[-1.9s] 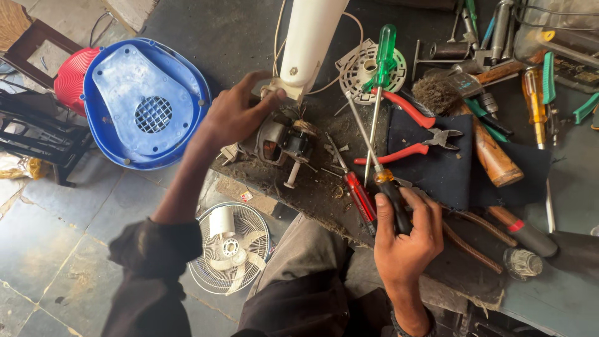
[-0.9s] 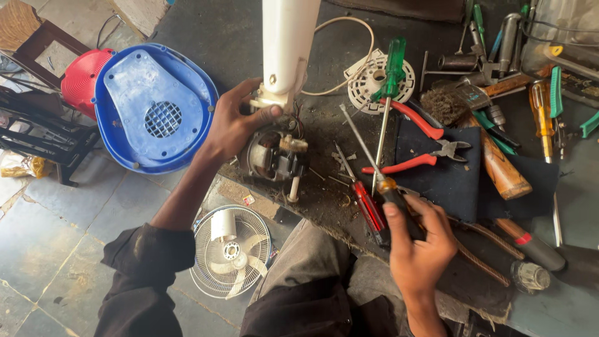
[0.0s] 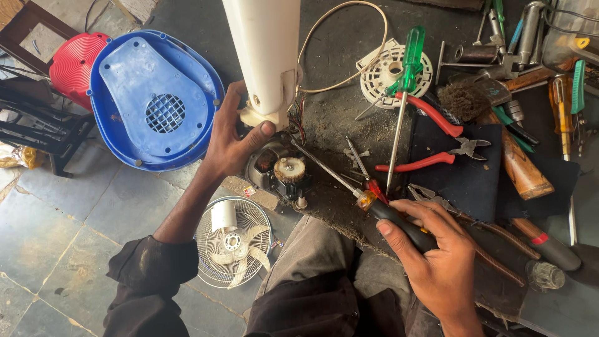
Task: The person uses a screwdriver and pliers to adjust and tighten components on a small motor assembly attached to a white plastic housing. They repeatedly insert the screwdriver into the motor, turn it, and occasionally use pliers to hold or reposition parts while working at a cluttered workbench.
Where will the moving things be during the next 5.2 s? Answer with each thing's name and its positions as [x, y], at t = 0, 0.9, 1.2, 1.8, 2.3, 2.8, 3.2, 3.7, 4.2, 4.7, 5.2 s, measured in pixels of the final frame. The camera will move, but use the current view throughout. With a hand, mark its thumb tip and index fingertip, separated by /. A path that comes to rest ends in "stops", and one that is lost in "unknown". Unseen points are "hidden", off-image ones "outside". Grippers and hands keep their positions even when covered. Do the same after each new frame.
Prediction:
black and amber handled screwdriver: [366, 199] [364, 205] [360, 208] [359, 208] [359, 209] [355, 211] [360, 209] [365, 206] [367, 206] [367, 203] [371, 196]
fan motor with white plastic housing: [267, 99] [267, 102] [268, 103] [267, 105] [265, 105] [264, 105] [266, 106] [271, 110] [275, 115] [271, 114] [275, 107]
left hand: [273, 128]/[262, 85] [271, 131]/[262, 85] [272, 133]/[263, 85] [272, 134]/[262, 86] [269, 135]/[260, 89] [270, 135]/[259, 87] [272, 135]/[260, 87] [277, 138]/[265, 94] stops
right hand: [383, 223]/[392, 203] [389, 219]/[375, 214] [385, 223]/[373, 233] [373, 230]/[378, 210] [379, 230]/[375, 223] [363, 236]/[374, 209] [367, 235]/[374, 204] [366, 223]/[365, 194] [367, 230]/[372, 189] [373, 231]/[376, 186] [376, 215]/[386, 188]

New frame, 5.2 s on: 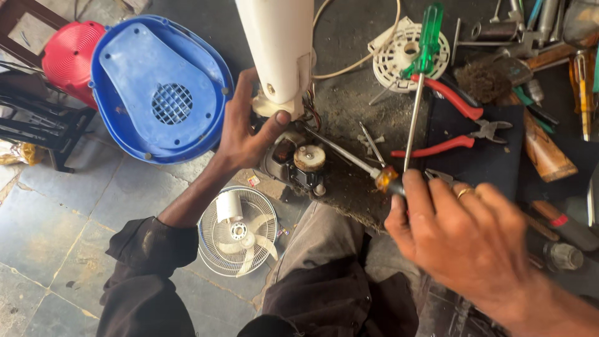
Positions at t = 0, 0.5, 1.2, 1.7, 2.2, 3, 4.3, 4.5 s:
black and amber handled screwdriver: [385, 179] [382, 176] [385, 168] [385, 164] [379, 168] [380, 160] [377, 163] [360, 164]
fan motor with white plastic housing: [282, 89] [276, 81] [275, 78] [274, 81] [270, 82] stops
left hand: [287, 118]/[273, 73] [271, 118]/[267, 69] [269, 112]/[262, 67] stops
right hand: [390, 199]/[400, 170] [400, 206]/[410, 175] [408, 213]/[433, 171] [403, 197]/[429, 162] [396, 189]/[425, 172] [416, 191]/[443, 142] [399, 213]/[426, 173] [384, 211]/[390, 186]

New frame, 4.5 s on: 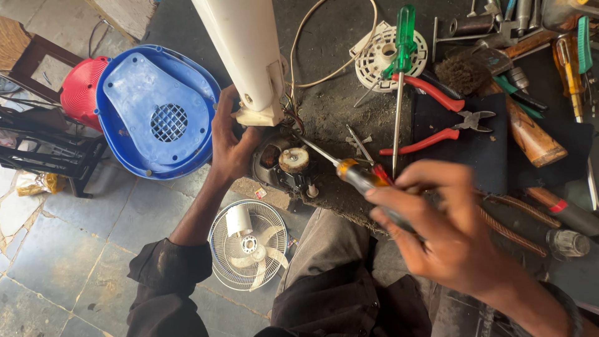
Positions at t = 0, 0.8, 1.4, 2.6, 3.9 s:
black and amber handled screwdriver: [347, 169] [363, 178] [377, 169] [377, 163] [413, 165]
right hand: [376, 213]/[376, 189] [396, 223]/[414, 199] [428, 187]/[425, 177] [387, 181]/[400, 155] [351, 152]/[349, 136]

